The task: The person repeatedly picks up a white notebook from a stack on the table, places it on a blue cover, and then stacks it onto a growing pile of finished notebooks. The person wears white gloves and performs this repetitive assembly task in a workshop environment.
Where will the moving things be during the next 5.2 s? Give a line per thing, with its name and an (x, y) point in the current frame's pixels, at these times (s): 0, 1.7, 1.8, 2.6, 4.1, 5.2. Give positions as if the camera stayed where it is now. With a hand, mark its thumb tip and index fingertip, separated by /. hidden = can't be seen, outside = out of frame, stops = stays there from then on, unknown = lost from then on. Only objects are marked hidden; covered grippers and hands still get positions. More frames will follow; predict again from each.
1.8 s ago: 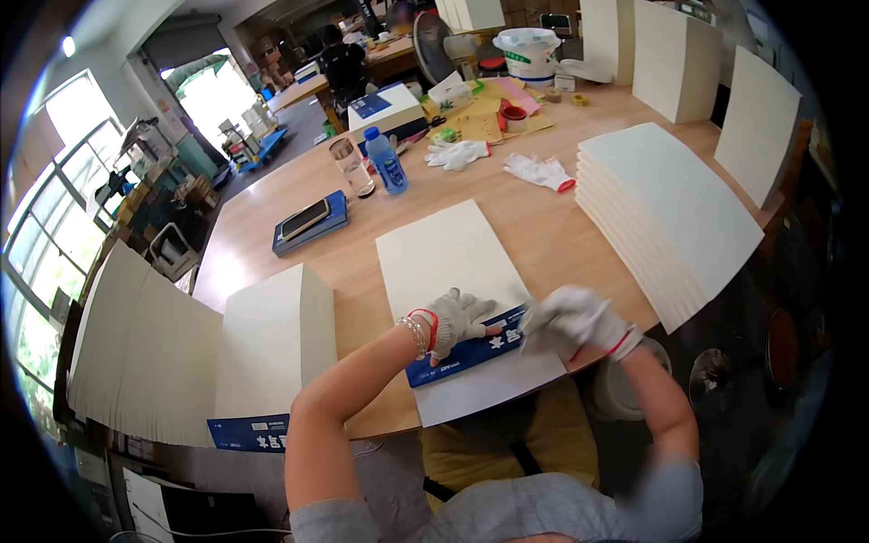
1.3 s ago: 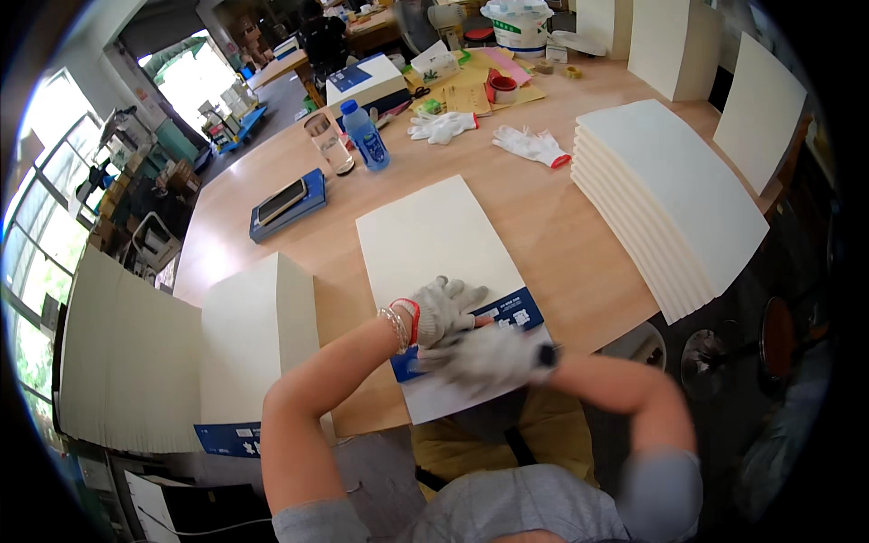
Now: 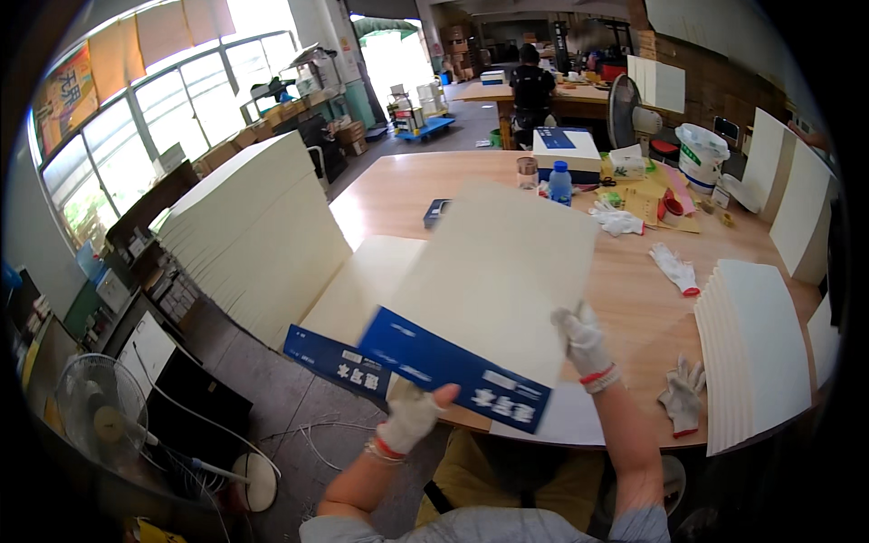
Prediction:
white notebook: (492, 292) (394, 291) stops
white notebook: (764, 339) (764, 339) (764, 339) (697, 338) (576, 333) (585, 331)
blue printed cover: (454, 369) hidden hidden (346, 357) stops
left hand: (451, 385)/(438, 354) (748, 374)/(741, 386) (750, 364)/(746, 379) (645, 314)/(654, 321) (491, 416)/(492, 377) (593, 447)/(592, 429)
right hand: (560, 308)/(555, 302) (690, 459)/(704, 448) (691, 458)/(704, 446) (721, 405)/(712, 392) (619, 362)/(620, 360) (614, 387)/(608, 385)

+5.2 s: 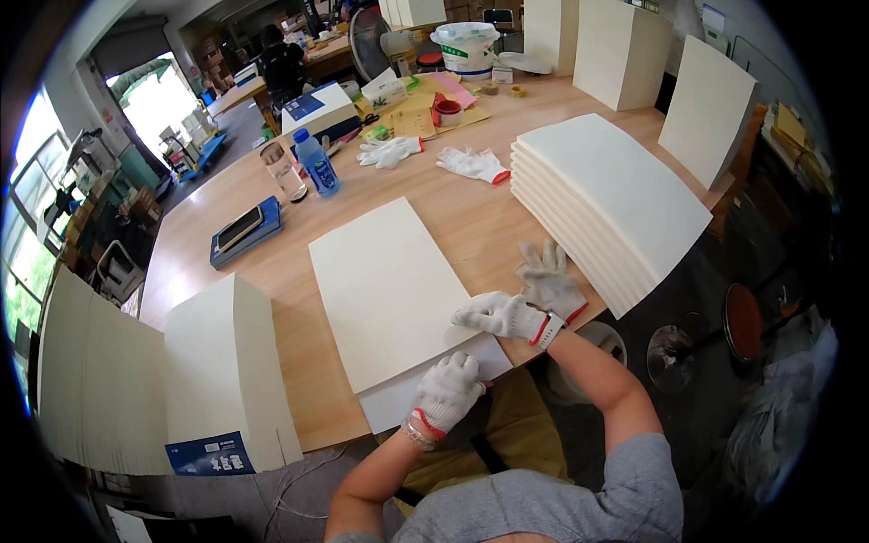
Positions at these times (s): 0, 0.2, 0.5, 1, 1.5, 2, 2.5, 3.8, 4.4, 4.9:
white notebook: (392, 289) (392, 289) (392, 289) (392, 289) (392, 289) (392, 289) (392, 289) (383, 286) (266, 321) (208, 382)
blue printed cover: (434, 384) (437, 382) (435, 382) (436, 382) (438, 374) (412, 348) (416, 346) (408, 343) (271, 425) (215, 452)
left hand: (485, 384)/(470, 370) (481, 382)/(471, 374) (482, 382)/(477, 377) (473, 373)/(471, 375) (446, 396)/(444, 372) (367, 363)/(355, 364) (380, 357)/(441, 323) (400, 363)/(425, 373) (290, 424)/(266, 408) (209, 456)/(185, 464)
right hand: (462, 321)/(458, 318) (463, 321)/(458, 319) (461, 321)/(457, 318) (460, 319)/(456, 317) (462, 320)/(459, 320) (453, 330)/(460, 318) (509, 279)/(511, 258) (442, 273)/(448, 274) (349, 290)/(346, 278) (238, 366)/(243, 333)

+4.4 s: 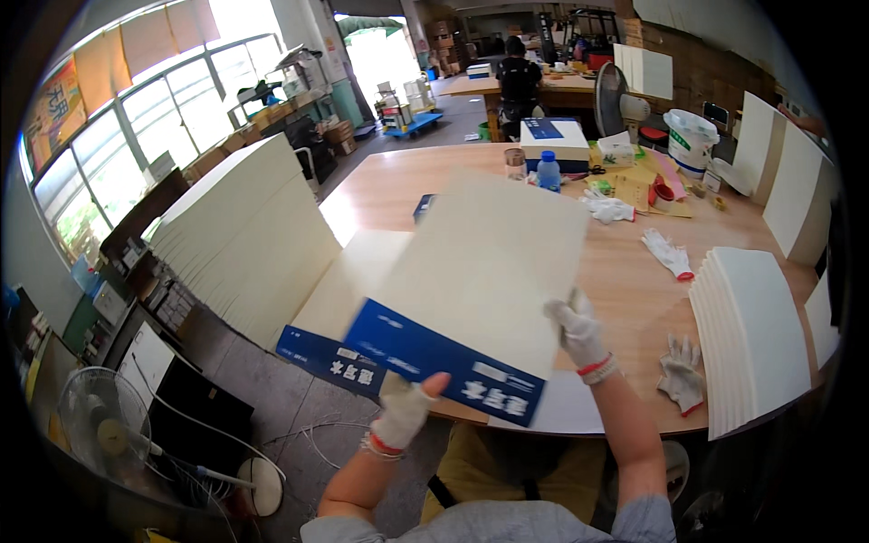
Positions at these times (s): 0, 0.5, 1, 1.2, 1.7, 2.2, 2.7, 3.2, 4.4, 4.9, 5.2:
white notebook: (482, 285) (375, 302) (378, 285) stops
white notebook: (760, 330) (760, 330) (760, 330) (760, 330) (760, 330) (772, 310) (630, 317) (569, 321) (580, 316) stops
blue printed cover: (443, 362) (339, 356) (332, 352) stops
blue printed cover: (559, 406) (559, 406) (559, 406) (559, 406) (559, 406) (559, 406) (559, 406) (559, 406) (559, 406) (575, 405) (567, 376)
left hand: (444, 374)/(428, 350) (319, 356)/(288, 347) (503, 408)/(508, 387) (663, 370)/(672, 369) (746, 342)/(754, 372) (755, 317)/(756, 324) (565, 315)/(578, 299) (513, 331)/(510, 330) (515, 419)/(524, 370) (508, 406)/(532, 380) (512, 371)/(500, 368)
right hand: (554, 301)/(552, 290) (415, 306)/(433, 284) (617, 392)/(615, 375) (685, 420)/(697, 408) (700, 427)/(712, 429) (707, 423)/(720, 424) (708, 344)/(683, 340) (620, 343)/(617, 345) (617, 366)/(617, 363) (622, 373)/(611, 374) (599, 379)/(612, 375)

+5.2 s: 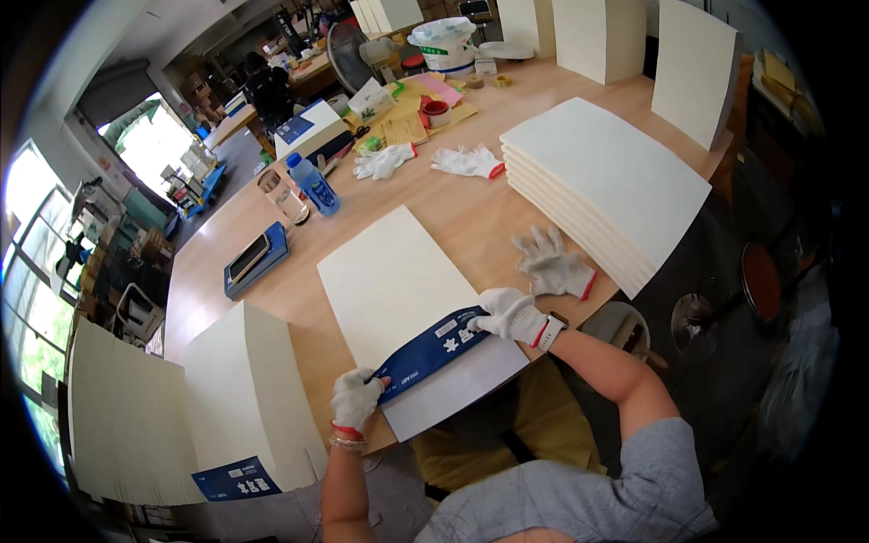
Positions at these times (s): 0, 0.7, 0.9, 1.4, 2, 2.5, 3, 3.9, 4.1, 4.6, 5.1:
white notebook: (401, 295) (401, 295) (401, 295) (401, 295) (393, 294) (329, 315) (231, 406) (223, 392) stops
blue printed cover: (432, 350) (433, 348) (430, 346) (432, 348) (421, 347) (340, 409) (237, 484) (227, 478) stops
grubby work glove with red cuff: (554, 265) (546, 282) (421, 387) (548, 281) (565, 270) stops
left hand: (385, 377)/(375, 381) (396, 371)/(456, 329) (397, 368)/(453, 330) (393, 371)/(453, 332) (406, 363)/(434, 369) (361, 408)/(357, 399) (234, 477)/(212, 492) (557, 250)/(566, 240) (605, 216)/(606, 222) (603, 178)/(608, 189) (614, 224)/(620, 222)
right hand: (470, 326)/(481, 311) (523, 294)/(513, 279) (424, 403)/(414, 388) (530, 304)/(523, 287) (451, 268)/(457, 276) (396, 270)/(392, 269) (247, 380)/(266, 365) (590, 291)/(604, 266) (602, 312)/(612, 295) (584, 336)/(588, 312) (580, 342)/(583, 319)

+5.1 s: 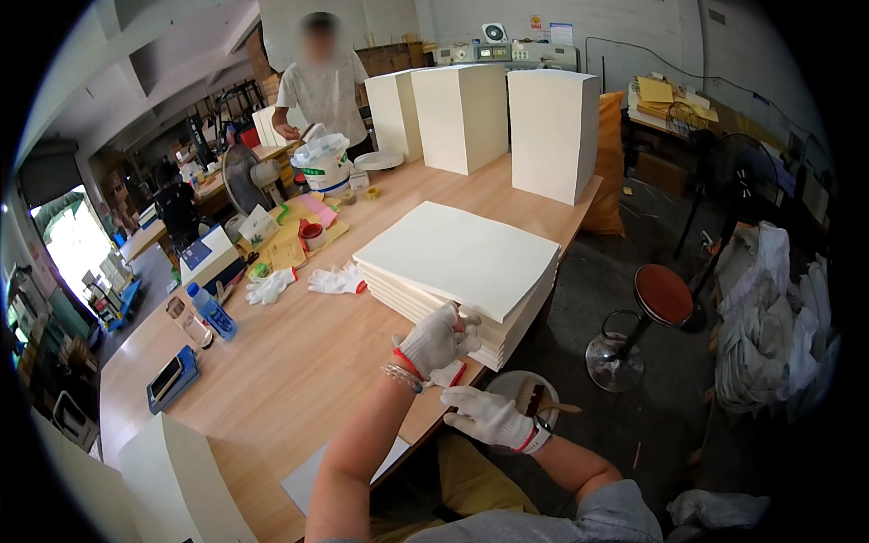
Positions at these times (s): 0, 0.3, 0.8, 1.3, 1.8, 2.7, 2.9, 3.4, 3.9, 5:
white notebook: (459, 255) (456, 254) (457, 252) (454, 251) (332, 372) (296, 410) (297, 410) (296, 410) (291, 405) (291, 405)
blue printed cover: (339, 472) (339, 472) (339, 472) (339, 472) (339, 472) (339, 472) (339, 472) (339, 472) (336, 475) (316, 453)
left hand: (456, 312)/(465, 309) (461, 319)/(456, 305) (444, 278)/(455, 279) (440, 285)/(444, 286) (281, 418)/(290, 400) (307, 503)/(280, 490) (320, 512)/(289, 495) (319, 514)/(287, 494) (340, 514)/(301, 467) (296, 480)/(284, 472)
right hand: (448, 420)/(446, 400) (456, 421)/(452, 402) (493, 393)/(489, 376) (539, 336)/(523, 335) (416, 329)/(395, 347) (350, 392)/(354, 388) (351, 394)/(354, 389) (352, 397)/(357, 392) (354, 425)/(356, 419) (355, 425)/(361, 411)

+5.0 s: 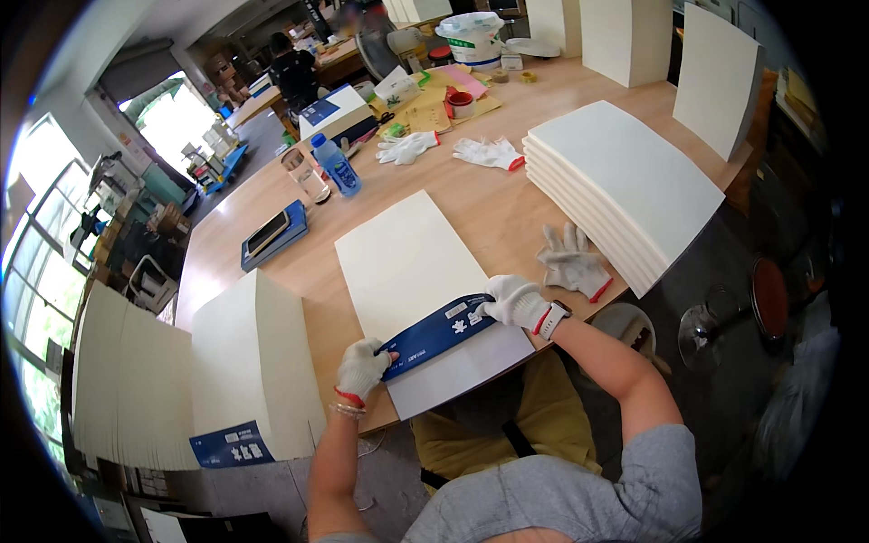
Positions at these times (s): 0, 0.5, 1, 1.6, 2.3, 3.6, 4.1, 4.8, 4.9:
white notebook: (414, 276) (414, 276) (414, 276) (418, 271) (368, 288) (233, 344) stops
blue printed cover: (434, 335) (446, 329) (447, 326) (448, 325) (369, 359) (221, 456) hidden hidden hidden
grubby work glove with red cuff: (574, 265) (573, 267) (386, 385) (569, 252) stops
left hand: (395, 359)/(382, 347) (406, 347)/(471, 311) (414, 336)/(471, 315) (423, 356)/(425, 333) (363, 367)/(373, 370) (344, 382)/(329, 355) (608, 203)/(634, 226) (618, 185)/(627, 194) (608, 190)/(617, 194)
right hand: (479, 312)/(488, 298) (557, 277)/(553, 261) (395, 396)/(397, 387) (480, 268)/(490, 276) (429, 245)/(425, 243) (526, 293)/(534, 263) (604, 289)/(617, 255) (605, 286)/(607, 274) (606, 284)/(608, 271)

